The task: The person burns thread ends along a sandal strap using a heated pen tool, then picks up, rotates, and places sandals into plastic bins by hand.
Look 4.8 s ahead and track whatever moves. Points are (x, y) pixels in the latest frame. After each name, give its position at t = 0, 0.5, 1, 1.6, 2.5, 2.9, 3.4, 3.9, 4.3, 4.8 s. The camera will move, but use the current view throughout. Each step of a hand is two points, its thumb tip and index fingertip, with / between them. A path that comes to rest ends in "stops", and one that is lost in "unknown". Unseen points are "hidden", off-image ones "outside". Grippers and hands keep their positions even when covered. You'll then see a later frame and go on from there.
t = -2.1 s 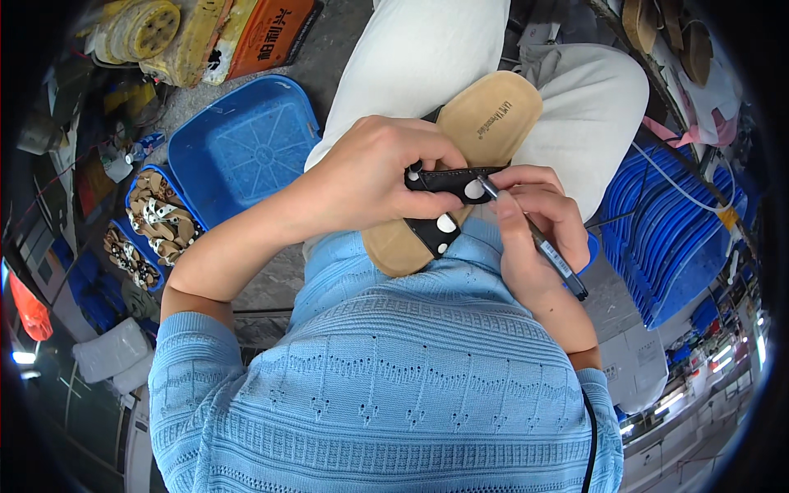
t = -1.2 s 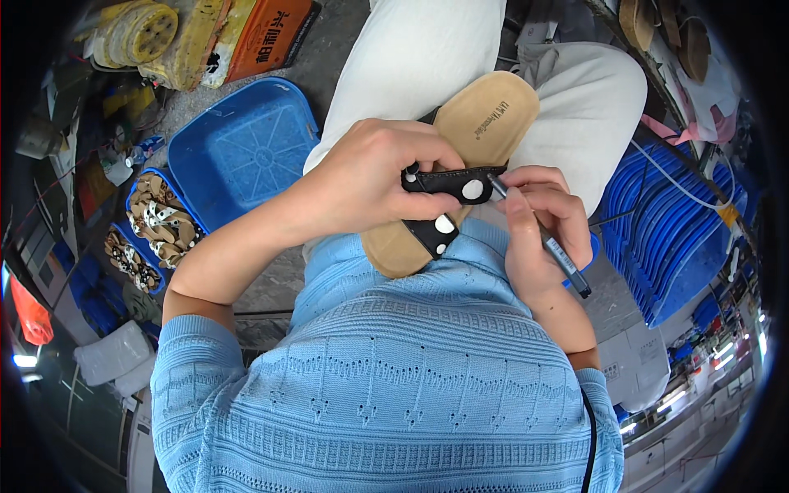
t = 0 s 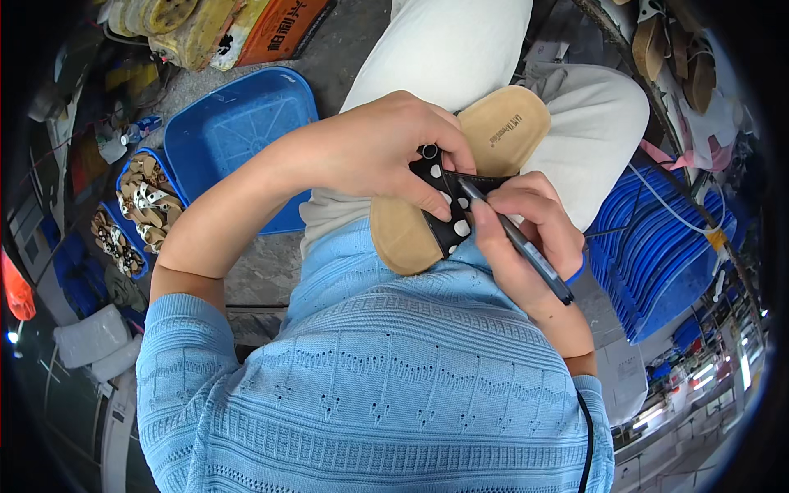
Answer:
black marker pen: (517, 240) (543, 244) (573, 235) (555, 209) (546, 179) (536, 173) (455, 203) (449, 170) (576, 153) hidden
black pen cap: (429, 152) (420, 156) (409, 136) (388, 171) (359, 176) (358, 173) (368, 180) (436, 146) (512, 113) hidden
black polka-dot sandal: (460, 181) (462, 181) (463, 183) (462, 165) (453, 160) (451, 157) (447, 136) (462, 126) (448, 161) (555, 163)
left hand: (438, 213)/(463, 177) (440, 220)/(471, 178) (448, 199)/(484, 149) (435, 191)/(433, 144) (403, 192)/(410, 154) (402, 190)/(406, 153) (407, 196)/(391, 162) (398, 194)/(420, 90) (404, 179)/(374, 98) (477, 119)/(477, 73)
right hand: (476, 211)/(497, 200) (502, 208)/(522, 208) (551, 203)/(564, 203) (540, 195)/(541, 182) (510, 154)/(513, 147) (498, 153)/(502, 147) (407, 199)/(420, 185) (391, 183)/(390, 156) (541, 139)/(548, 123) unknown

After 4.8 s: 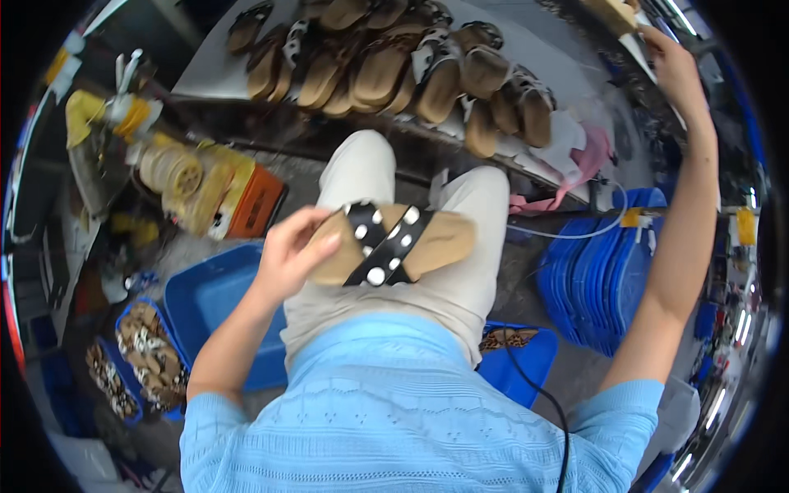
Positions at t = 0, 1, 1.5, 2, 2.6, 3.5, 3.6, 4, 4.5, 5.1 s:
black polka-dot sandal: (390, 245) (419, 241) (442, 282) (431, 288) (436, 286) (537, 312) (553, 318) (531, 393) hidden hidden
black polka-dot sandal: hidden hidden hidden hidden hidden hidden hidden hidden outside (449, 74)
left hand: (338, 239)/(338, 220) (424, 277)/(426, 199) (424, 230)/(451, 216) (438, 247)/(449, 202) (439, 256)/(461, 249) (486, 326)/(518, 279) (506, 313)/(523, 264) (413, 186)/(423, 168) outside (400, 220)/(352, 129)
right hand: (655, 52)/(641, 26) (447, 281)/(439, 268) (464, 277)/(463, 264) (446, 293)/(450, 280) (473, 236)/(466, 230) (592, 303)/(592, 285) (609, 332)/(613, 320) (532, 409)/(533, 396) (528, 356)/(526, 354) (480, 164)/(460, 132)

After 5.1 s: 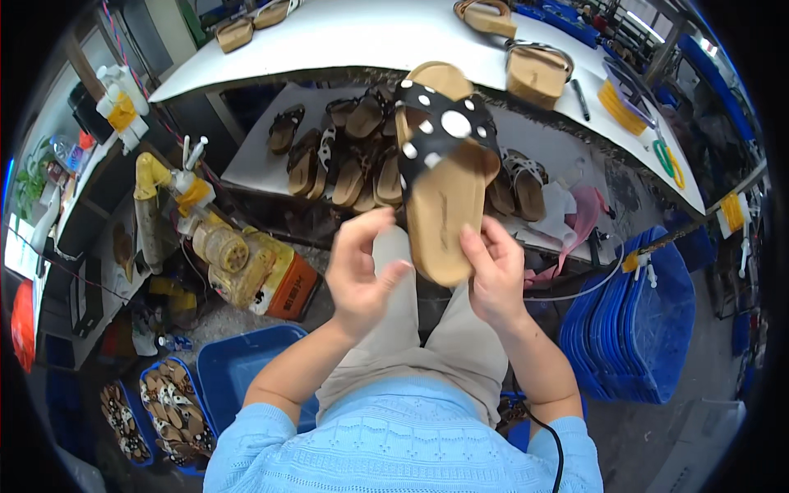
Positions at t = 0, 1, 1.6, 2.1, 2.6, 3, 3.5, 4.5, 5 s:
black polka-dot sandal: (443, 173) (408, 265) (396, 281) (437, 319) (469, 310) (493, 313) (560, 359) hidden hidden
left hand: (412, 272)/(380, 214) (314, 258)/(404, 217) (347, 242)/(410, 207) (412, 240)/(468, 265) (398, 293)/(432, 303) (434, 314)/(457, 296) (498, 322)/(520, 313) (247, 48)/(232, 31) (248, 47)/(225, 35)
right hand: (466, 232)/(455, 213) (437, 328)/(436, 311) (432, 338)/(430, 327) (467, 247)/(464, 252) (531, 284)/(525, 288) (544, 312)/(535, 309) (610, 378)/(614, 370) (550, 428)/(547, 432) (584, 338)/(585, 334)

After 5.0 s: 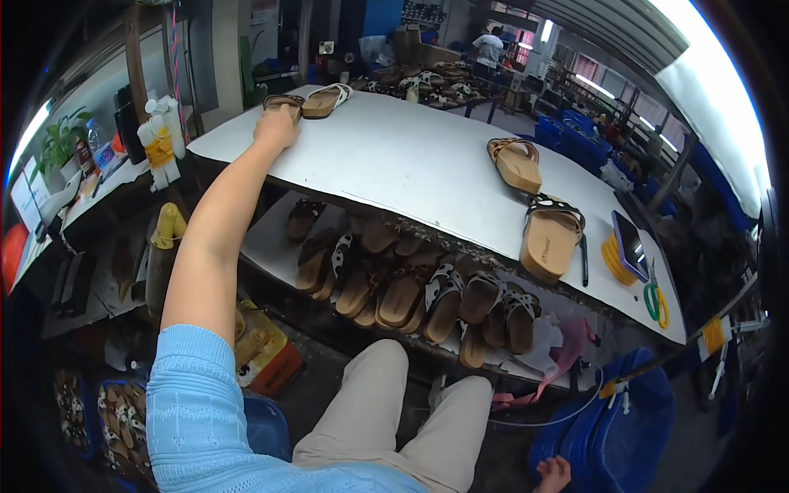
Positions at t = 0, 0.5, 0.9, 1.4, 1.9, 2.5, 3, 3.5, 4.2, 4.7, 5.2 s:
leopard-print sandal: (282, 106) (286, 105) (377, 156) stops
white sandal with black dots: (325, 100) (325, 100) (325, 100) (316, 95) (298, 181) (421, 400) (425, 428) (392, 444) (406, 445) (411, 449) (432, 433)
left hand: (300, 130)/(282, 107) (287, 118)/(277, 112) (372, 148)/(366, 138) (326, 103)/(320, 103) (339, 249)/(309, 239) (384, 405)/(413, 386) (413, 446)/(428, 412) (369, 417)/(417, 401) (396, 432)/(428, 417) (408, 431)/(442, 417) (383, 420)/(402, 417)
right hand: (553, 460)/(556, 456) (533, 428)/(534, 422) (515, 404)/(514, 400) (488, 397)/(486, 393) (458, 358)/(450, 347) (424, 437)/(409, 428) (409, 466)/(396, 458) (430, 462)/(424, 454) (417, 440)/(421, 429) (442, 397)/(435, 385) (488, 410)/(477, 409)

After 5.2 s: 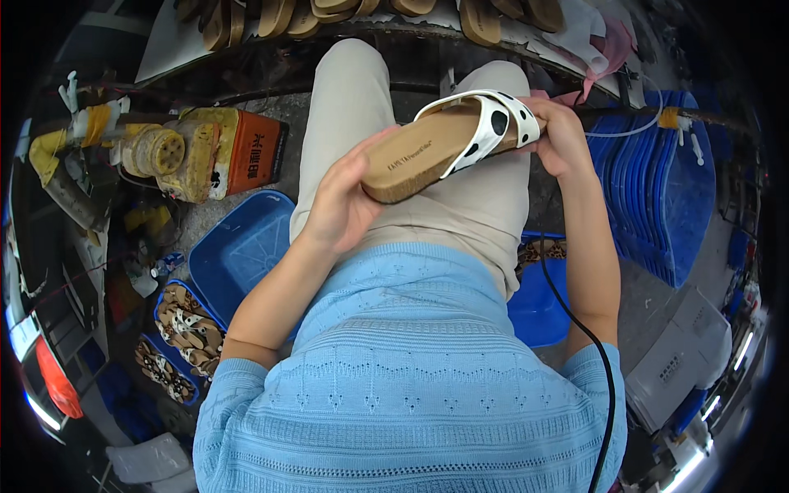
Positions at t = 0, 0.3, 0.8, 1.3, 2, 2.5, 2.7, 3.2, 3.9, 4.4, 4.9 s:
white sandal with black dots: (454, 145) (463, 145) (644, 265) (500, 313) hidden hidden hidden hidden hidden hidden hidden
leopard-print sandal: hidden hidden hidden hidden hidden hidden hidden (351, 76) (446, 155) (454, 172) (463, 172)
left hand: (361, 145)/(398, 132) (463, 197)/(384, 95) (490, 105)/(488, 43) (285, 33)/(275, 39) outside outside outside (302, 119)/(381, 41) (379, 104)/(477, 73) (458, 155)/(491, 76) (492, 156)/(499, 94)
right hand: (528, 102)/(509, 101) (562, 145)/(543, 137) (637, 329)/(645, 310) (505, 315)/(508, 310) (635, 102)/(643, 92) unknown

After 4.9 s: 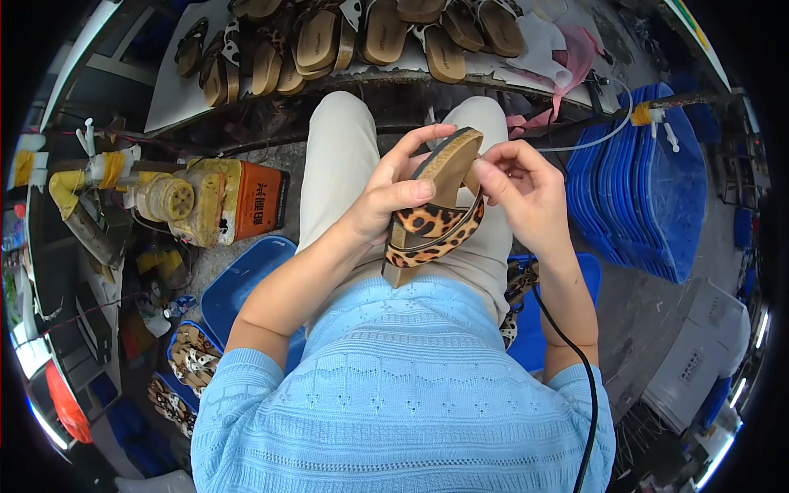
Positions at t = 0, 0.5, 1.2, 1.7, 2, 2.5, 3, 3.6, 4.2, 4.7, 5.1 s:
leopard-print sandal: hidden hidden hidden hidden hidden hidden hidden (371, 120) (370, 158) (371, 140) (394, 145)
leopard-print sandal: (434, 205) (437, 208) (476, 177) (534, 215) (612, 294) hidden hidden hidden hidden hidden hidden
left hand: (432, 187)/(453, 130) (449, 212)/(455, 134) (392, 118)/(440, 137) (499, 247)/(491, 163) (432, 154)/(435, 123) (247, 32)/(227, 23) (167, 7)/(134, 18) (208, 115)/(286, 58) (324, 83)/(339, 59) (371, 165)/(378, 119) (339, 132)/(321, 92)
right hand: (481, 165)/(483, 162) (475, 173)/(488, 146) (538, 111)/(532, 123) (601, 229)/(588, 214) (612, 330)/(612, 319) (528, 299)/(533, 295) (568, 160)/(564, 145) (409, 182)/(375, 169) (409, 200)/(386, 205) (408, 185)/(390, 196) (427, 188)/(395, 203)

